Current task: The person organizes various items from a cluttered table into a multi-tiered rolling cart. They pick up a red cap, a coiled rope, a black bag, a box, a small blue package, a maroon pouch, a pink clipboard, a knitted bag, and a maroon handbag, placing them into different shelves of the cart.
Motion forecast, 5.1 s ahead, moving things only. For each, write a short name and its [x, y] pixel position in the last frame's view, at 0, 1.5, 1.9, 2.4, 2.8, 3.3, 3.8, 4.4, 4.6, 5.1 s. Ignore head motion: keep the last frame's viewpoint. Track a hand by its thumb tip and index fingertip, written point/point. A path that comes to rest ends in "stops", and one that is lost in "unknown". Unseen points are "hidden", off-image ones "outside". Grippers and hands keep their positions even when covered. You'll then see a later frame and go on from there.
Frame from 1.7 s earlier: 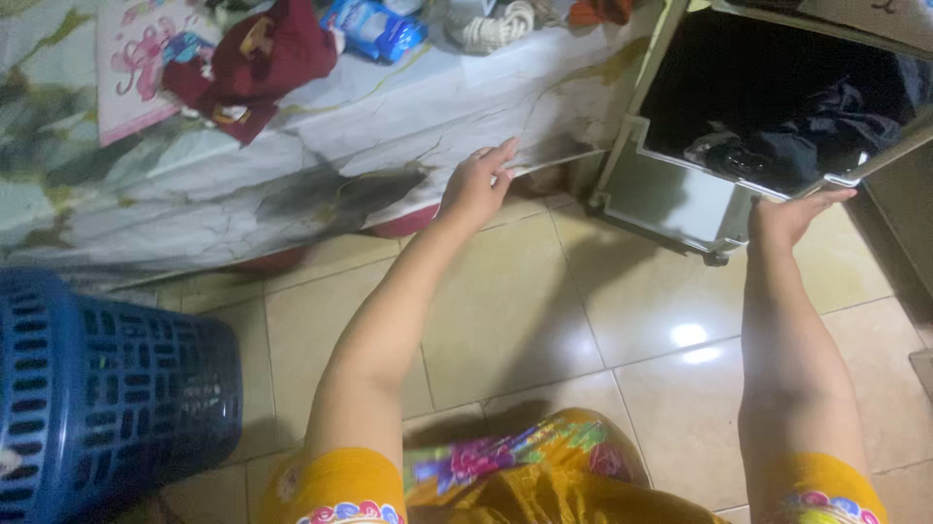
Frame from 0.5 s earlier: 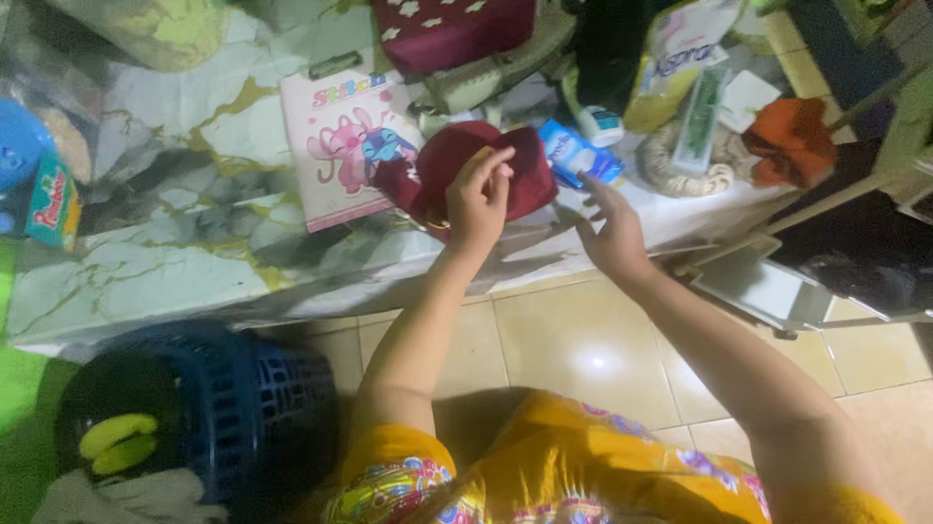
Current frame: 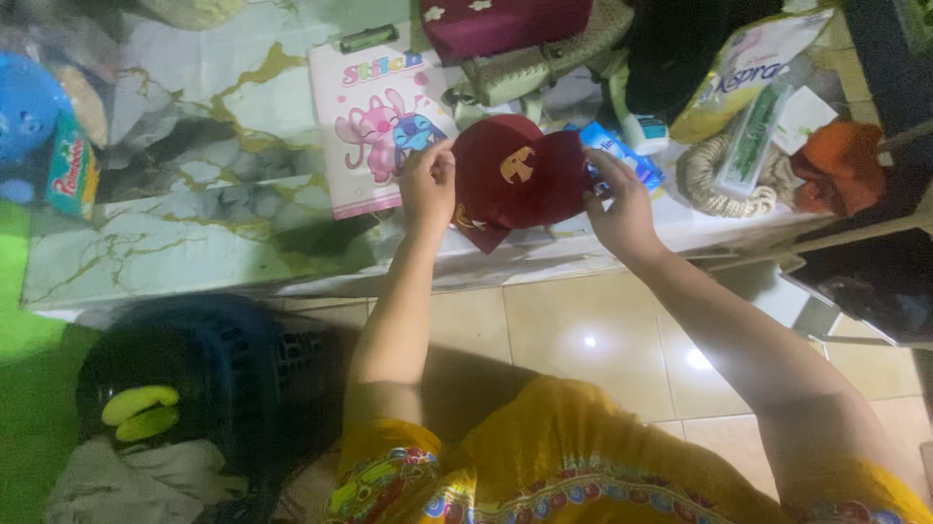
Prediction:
yellow Kispray refill pouch: [744, 76] [744, 76] [722, 62] [697, 102] [778, 100] [906, 309] [873, 363] [762, 318] [761, 314] hidden
long clear box with green contents: [752, 134] [765, 128] [751, 136] [735, 145] stops
left hand: [451, 155]/[449, 141] [507, 219]/[525, 176] [526, 213]/[532, 148] [578, 188]/[590, 145] [695, 180]/[653, 91] [805, 320]/[796, 290] [800, 351]/[806, 309] [750, 328]/[743, 301] [748, 326]/[740, 304] [737, 320]/[736, 294]
right hand: [590, 196]/[585, 148] [723, 191]/[730, 177] [721, 84]/[776, 10] [710, 93]/[727, 82] [815, 85]/[844, 79] outside [873, 376]/[869, 369] [770, 330]/[777, 323] [767, 313]/[774, 302] [738, 304]/[734, 298]

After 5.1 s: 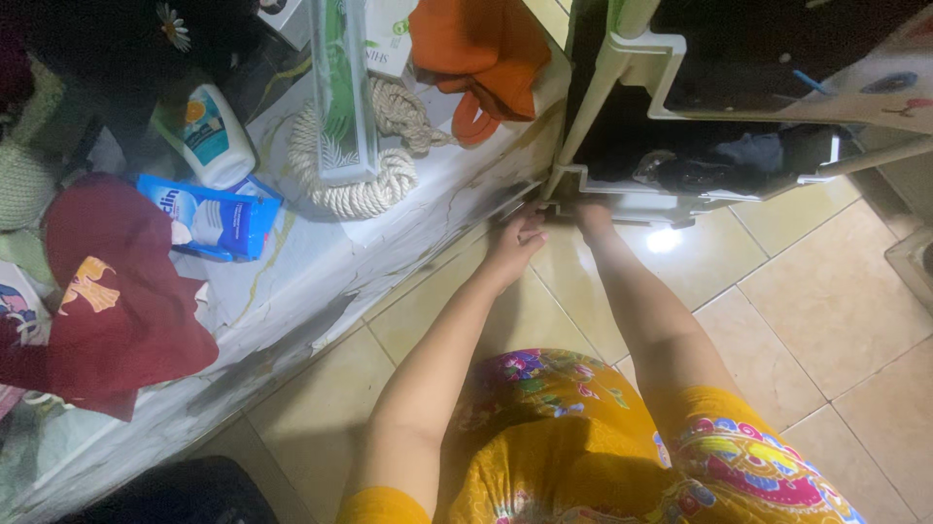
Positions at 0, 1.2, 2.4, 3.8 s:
black cap with daisy: [153, 51] [136, 64] [302, 150] [881, 310]
left hand: [545, 238]/[536, 206] [98, 191]/outside [64, 283]/[104, 228] outside
right hand: [567, 200]/[563, 193] [241, 205]/[227, 188] [232, 141]/[154, 77] unknown

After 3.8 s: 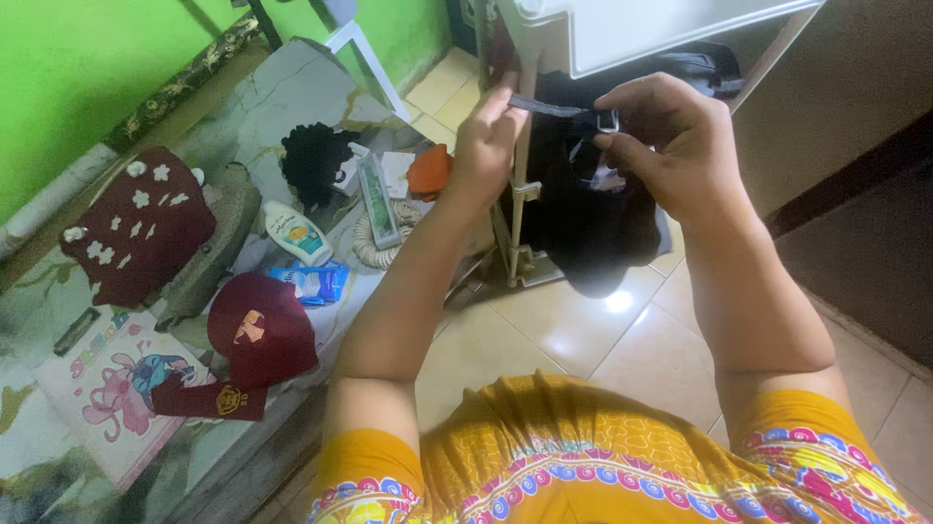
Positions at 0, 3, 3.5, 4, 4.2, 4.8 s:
black cap with daisy: [590, 204] hidden hidden [808, 113] [808, 113] hidden
white multi-tier rolling cart: [612, 116] [579, 163] [567, 169] stops
left hand: [515, 114]/[513, 94] [768, 85]/[803, 61] [764, 80]/[798, 56] [706, 69]/[731, 27] [582, 77]/[592, 42] [356, 281]/[350, 260]

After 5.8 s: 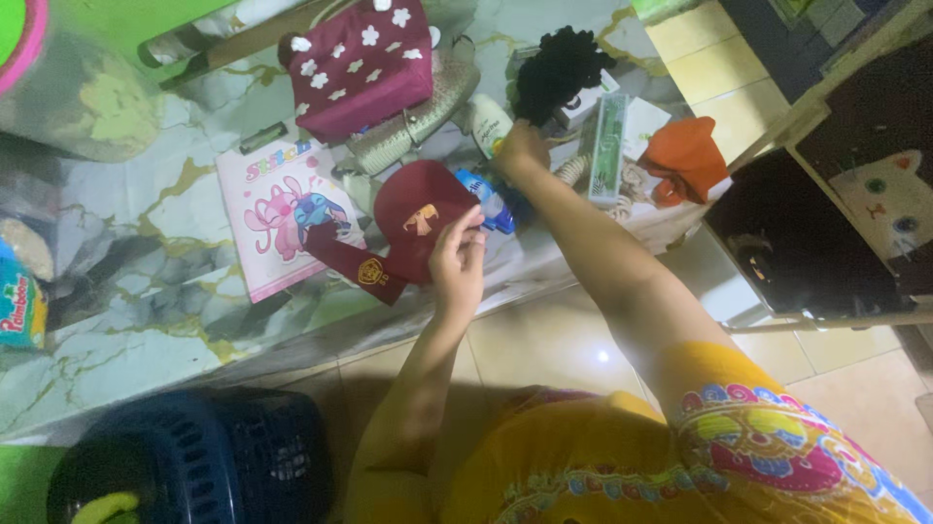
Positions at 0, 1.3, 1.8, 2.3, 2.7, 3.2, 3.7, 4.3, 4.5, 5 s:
white lotion bottle: [491, 128] [763, 234] [727, 288] [689, 317] [694, 362] [708, 367] [732, 369] [692, 315] stops
white multi-tier rolling cart: [831, 218] [831, 218] [831, 218] [831, 218] [756, 309] [749, 298] [755, 322] [781, 339] stops
left hand: [481, 236]/[476, 206] [741, 259]/[751, 247] [679, 297]/[707, 276] [653, 322]/[679, 303] [675, 312]/[691, 302] [680, 288]/[682, 260] [674, 309]/[687, 271] [643, 321]/[663, 287] [644, 322]/[660, 287] [651, 328]/[668, 294]
right hand: [491, 162]/[515, 132] [752, 262]/[781, 240] [714, 298]/[748, 283] [679, 331]/[705, 323] [687, 376]/[704, 364] [703, 384]/[719, 378] [725, 382]/[745, 371] [682, 320]/[704, 315] stops

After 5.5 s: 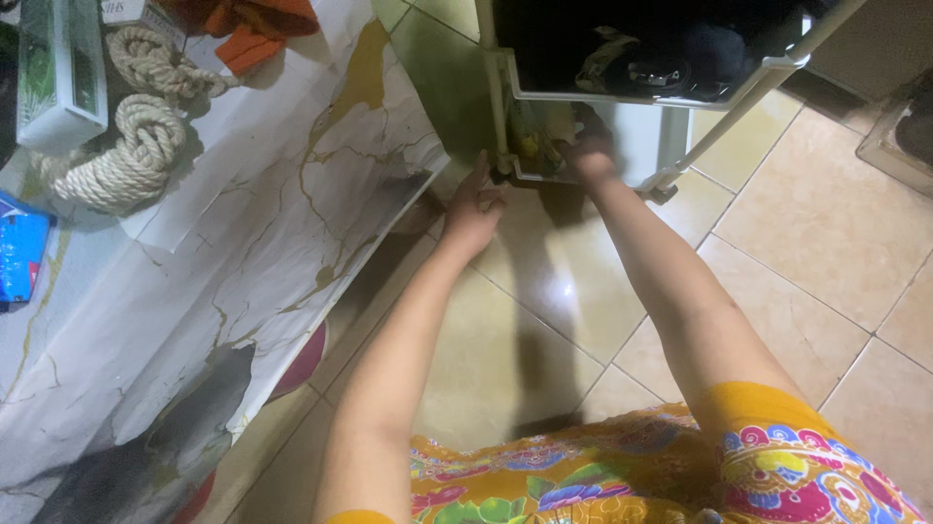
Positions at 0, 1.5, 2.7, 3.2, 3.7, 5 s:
white lotion bottle: [563, 128] hidden [449, 153] [449, 153] [449, 153] hidden
coiled white rope: [124, 138] [124, 138] [141, 113] [94, 149] [14, 179] [584, 117]
long clear box with green contents: [61, 73] [84, 67] [72, 72] [30, 52] [81, 51] [81, 51]
left hand: [499, 204]/[481, 152] outside [33, 161]/outside outside outside [515, 119]/[533, 100]
right hand: [554, 143]/[574, 109] [61, 187]/[26, 90] [182, 138]/[178, 66] [153, 155]/[130, 112] [76, 134]/[28, 143] [600, 162]/[588, 103]

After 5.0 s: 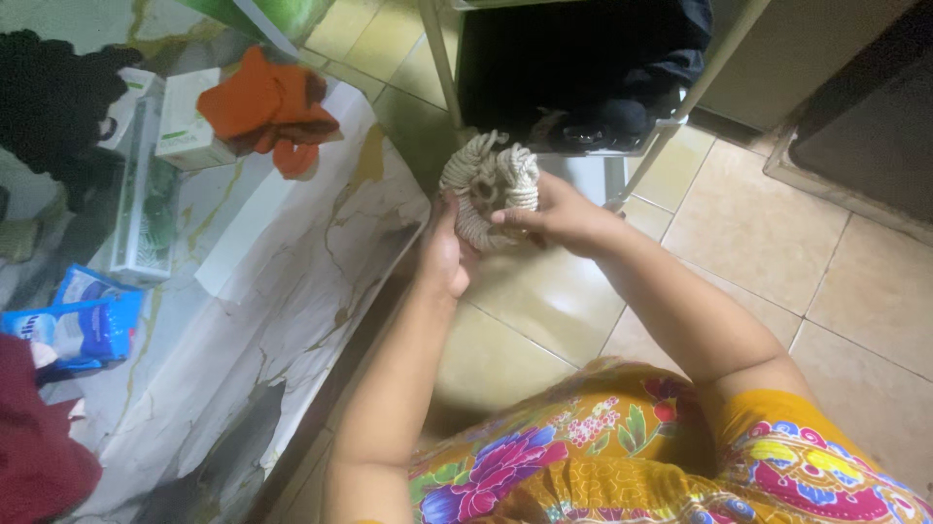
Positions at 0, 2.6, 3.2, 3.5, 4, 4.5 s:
coiled white rope: [491, 189] outside hidden hidden hidden hidden
long clear box with green contents: [146, 189] [146, 189] [146, 189] [146, 189] [192, 119] [239, 130]
left hand: [447, 193]/[462, 177] outside [512, 26]/outside [296, 103]/[252, 42] [186, 189]/[112, 157] [189, 191]/[159, 153]
right hand: [498, 220]/[489, 181] outside outside [362, 92]/[314, 71] [236, 177]/[206, 162] [247, 196]/[232, 160]

